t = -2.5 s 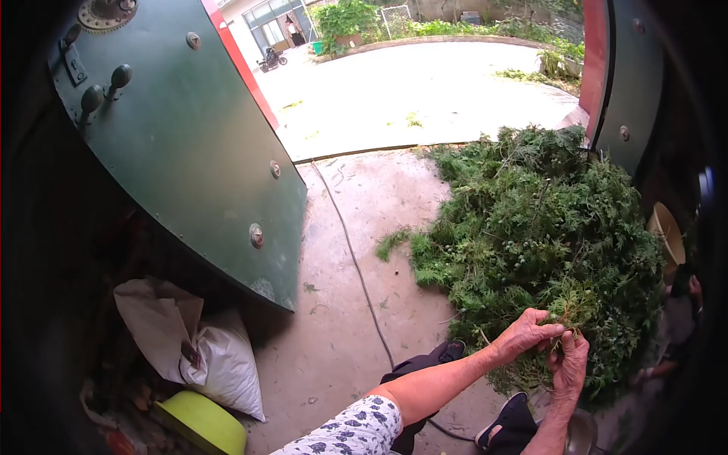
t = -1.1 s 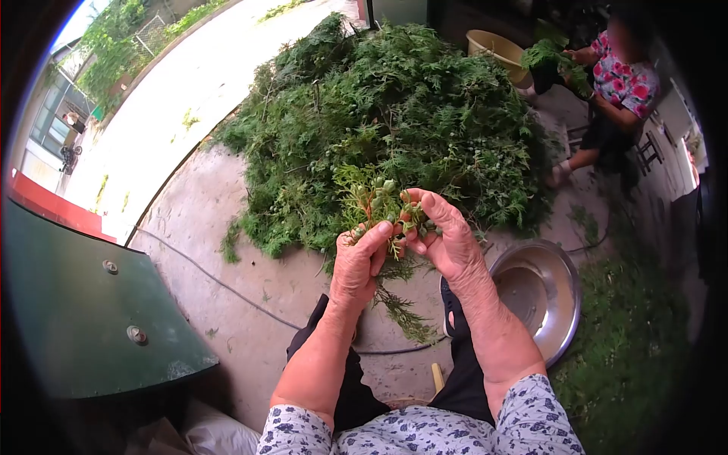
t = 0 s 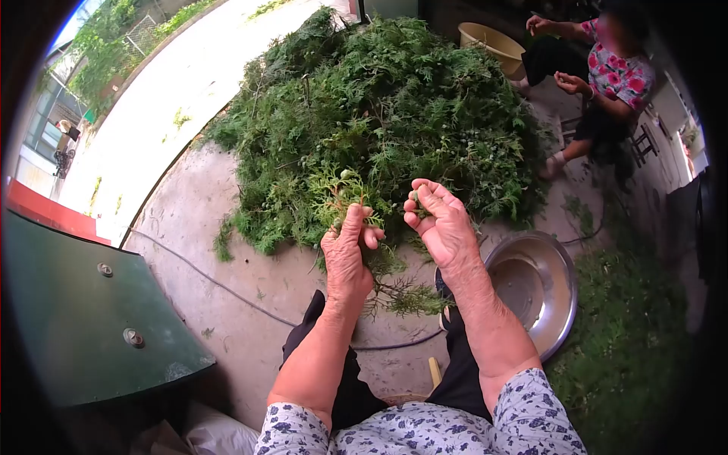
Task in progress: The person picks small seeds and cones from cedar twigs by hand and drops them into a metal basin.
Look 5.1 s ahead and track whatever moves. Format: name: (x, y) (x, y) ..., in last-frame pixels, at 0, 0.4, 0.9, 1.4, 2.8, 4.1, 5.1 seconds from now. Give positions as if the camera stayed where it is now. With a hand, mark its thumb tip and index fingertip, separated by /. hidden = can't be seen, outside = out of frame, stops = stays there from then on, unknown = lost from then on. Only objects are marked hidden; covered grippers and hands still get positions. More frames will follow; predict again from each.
green cedar twig: (353, 212) (368, 212) (367, 210) (342, 213) (341, 205) (387, 210) (373, 213)
handful of small green cones: (414, 199) (404, 212) (407, 207) (408, 209) (394, 222) (416, 200) hidden
left hand: (359, 208)/(369, 214) (399, 224)/(389, 203) (393, 220)/(389, 210) (367, 209)/(367, 210) (368, 204)/(371, 207) (398, 227)/(395, 206) (385, 220)/(396, 224)
right hand: (425, 185)/(418, 183) (415, 195)/(406, 189) (407, 204)/(403, 192) (414, 198)/(405, 189) (398, 210)/(388, 202) (421, 197)/(416, 187) (408, 187)/(388, 192)

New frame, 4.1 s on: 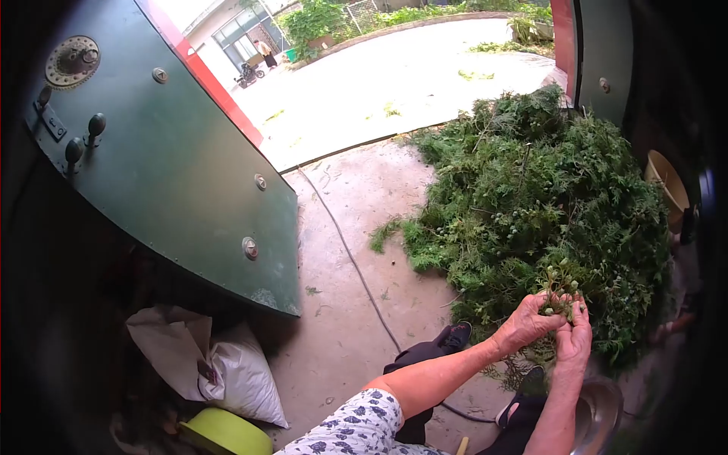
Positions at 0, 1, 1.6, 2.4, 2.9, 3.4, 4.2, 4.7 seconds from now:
green cedar twig: (555, 298) (554, 294) (551, 298) (563, 306) (558, 301) (557, 299) (543, 291) (541, 291)
handful of small green cones: (572, 303) hidden hidden hidden (580, 311) (567, 328) hidden hidden
left hand: (564, 314)/(569, 298) (560, 304)/(560, 311) (555, 308)/(550, 316) (565, 312)/(562, 319) (559, 305)/(556, 315) (556, 303)/(555, 311) (547, 294)/(552, 292) (549, 299)/(547, 280)
right hand: (578, 302)/(577, 292) (585, 290)/(568, 286) (577, 290)/(566, 290) (588, 292)/(581, 294) (597, 295)/(587, 297) (573, 299)/(564, 300) (565, 303)/(559, 295) (556, 304)/(557, 303)

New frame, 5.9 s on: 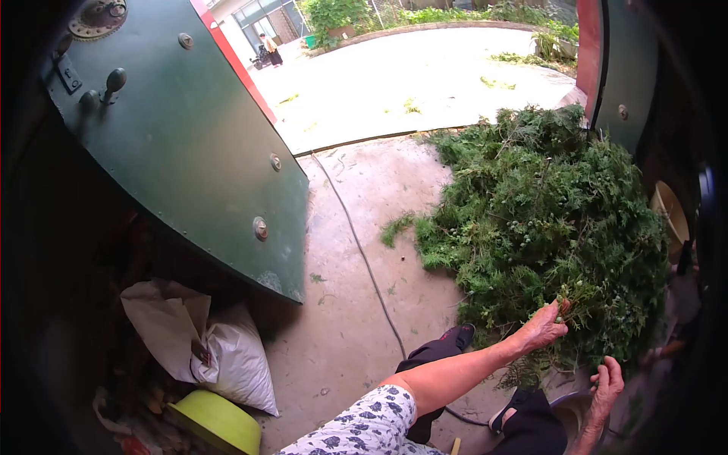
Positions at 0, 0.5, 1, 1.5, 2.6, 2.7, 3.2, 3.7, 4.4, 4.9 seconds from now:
green cedar twig: (565, 313) (563, 320) (566, 325) (556, 334) (573, 308) (575, 311) (579, 318) (579, 327) (568, 336) (571, 337)
left hand: (567, 329)/(568, 304) (559, 336)/(566, 295) (558, 347)/(570, 300) (566, 325)/(560, 320) (570, 307)/(570, 308) (570, 312)/(569, 314) (573, 320)/(567, 326) (574, 325)/(565, 334) (576, 324)/(571, 328) (576, 326)/(572, 329)
right hand: (600, 371)/(602, 364) (558, 330)/(558, 323) (558, 335)/(556, 330) (574, 322)/(570, 323) (583, 313)/(579, 307) (579, 316)/(575, 310) (584, 316)/(578, 314) (596, 313)/(589, 303) (588, 316)/(580, 315) (588, 319)/(583, 317)

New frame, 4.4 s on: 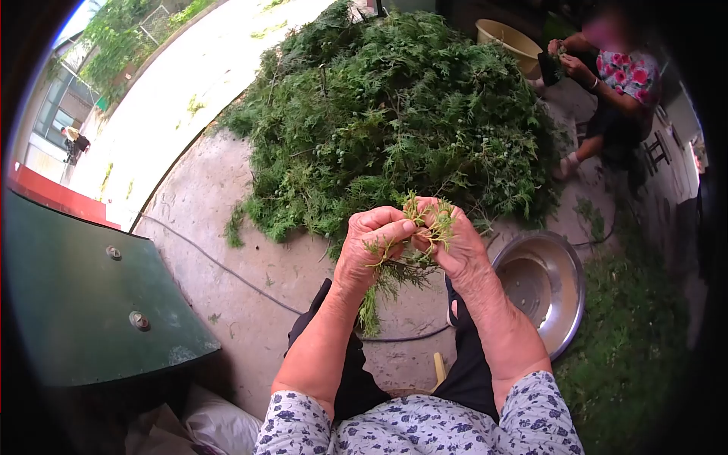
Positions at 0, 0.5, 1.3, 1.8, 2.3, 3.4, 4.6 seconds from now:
green cedar twig: (414, 239) (421, 235) (407, 222) (410, 227) (406, 223) (381, 245) (413, 240)
left hand: (411, 222)/(410, 228) (417, 222)/(416, 227) (396, 216)/(396, 225) (411, 216)/(411, 224) (410, 216)/(408, 226) (366, 197)/(378, 203) (417, 236)/(402, 213)
right hand: (427, 200)/(416, 204) (431, 201)/(424, 202) (446, 189)/(424, 204) (433, 195)/(420, 202) (427, 201)/(417, 207) (522, 260)/(517, 259) (412, 218)/(410, 220)

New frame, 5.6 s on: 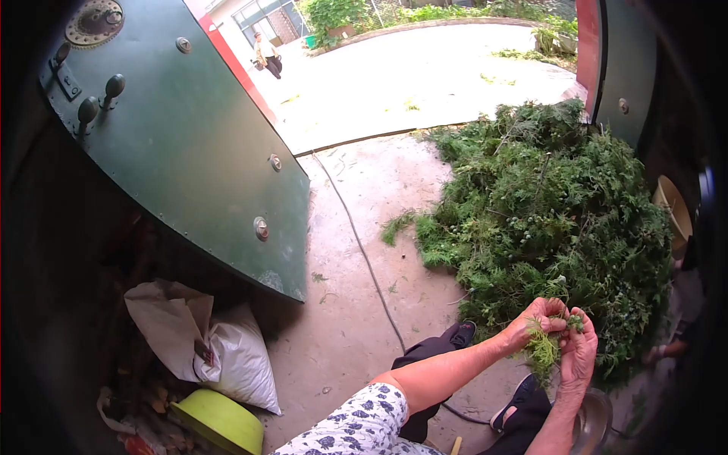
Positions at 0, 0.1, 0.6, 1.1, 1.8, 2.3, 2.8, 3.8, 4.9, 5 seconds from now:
left hand: (566, 325)/(568, 319) (568, 325)/(568, 321) (566, 325)/(556, 330) (569, 325)/(557, 331) (569, 322)/(558, 331) (570, 308)/(565, 320) (568, 314)/(561, 323) (565, 319)/(554, 323) (562, 333)/(555, 334) (564, 329)/(557, 337)
right hand: (578, 322)/(579, 310) (577, 321)/(578, 310) (573, 324)/(568, 324) (581, 325)/(577, 313) (576, 320)/(572, 318) (578, 325)/(581, 312) (570, 323)/(570, 317) (566, 331)/(571, 329) stops

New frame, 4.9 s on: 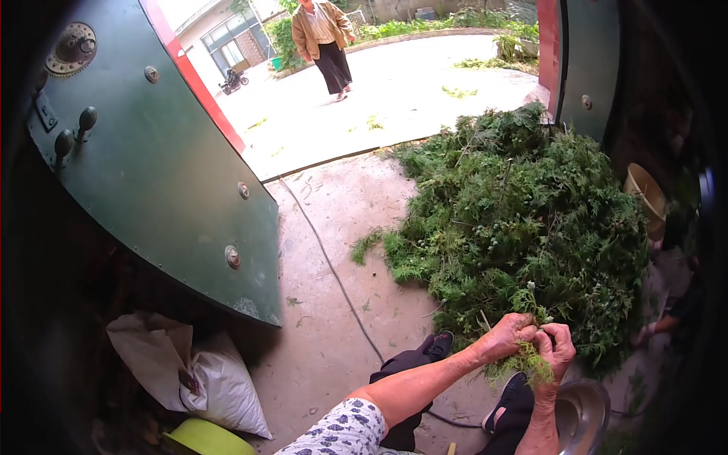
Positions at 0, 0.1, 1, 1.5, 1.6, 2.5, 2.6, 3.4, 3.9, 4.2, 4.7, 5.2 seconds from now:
green cedar twig: (527, 338) (527, 340) (515, 326) (527, 337) (523, 335) (523, 365) (533, 365) (472, 426) (454, 429) (452, 431) (451, 429) (427, 437)
handful of small green cones: hidden hidden (575, 330) (575, 336) (575, 337) (576, 347) hidden hidden hidden outside outside outside
left hand: (534, 333)/(527, 335) (536, 330)/(529, 338) (536, 312)/(537, 323) (539, 329)/(535, 334) (539, 332)/(535, 337) (540, 359)/(539, 355) (550, 360)/(551, 354) (500, 406)/(498, 410) (487, 408)/(485, 410) (489, 406)/(486, 409) (489, 403)/(485, 403) (452, 397)/(458, 406)
right hand: (539, 333)/(546, 332) (540, 332)/(545, 333) (577, 320)/(570, 317) (552, 324)/(549, 321) (553, 325)/(547, 327) (555, 338)/(555, 332) (560, 342)/(562, 336) (592, 403)/(586, 397) (646, 402)/(636, 401) outside outside (447, 450)/(484, 429)

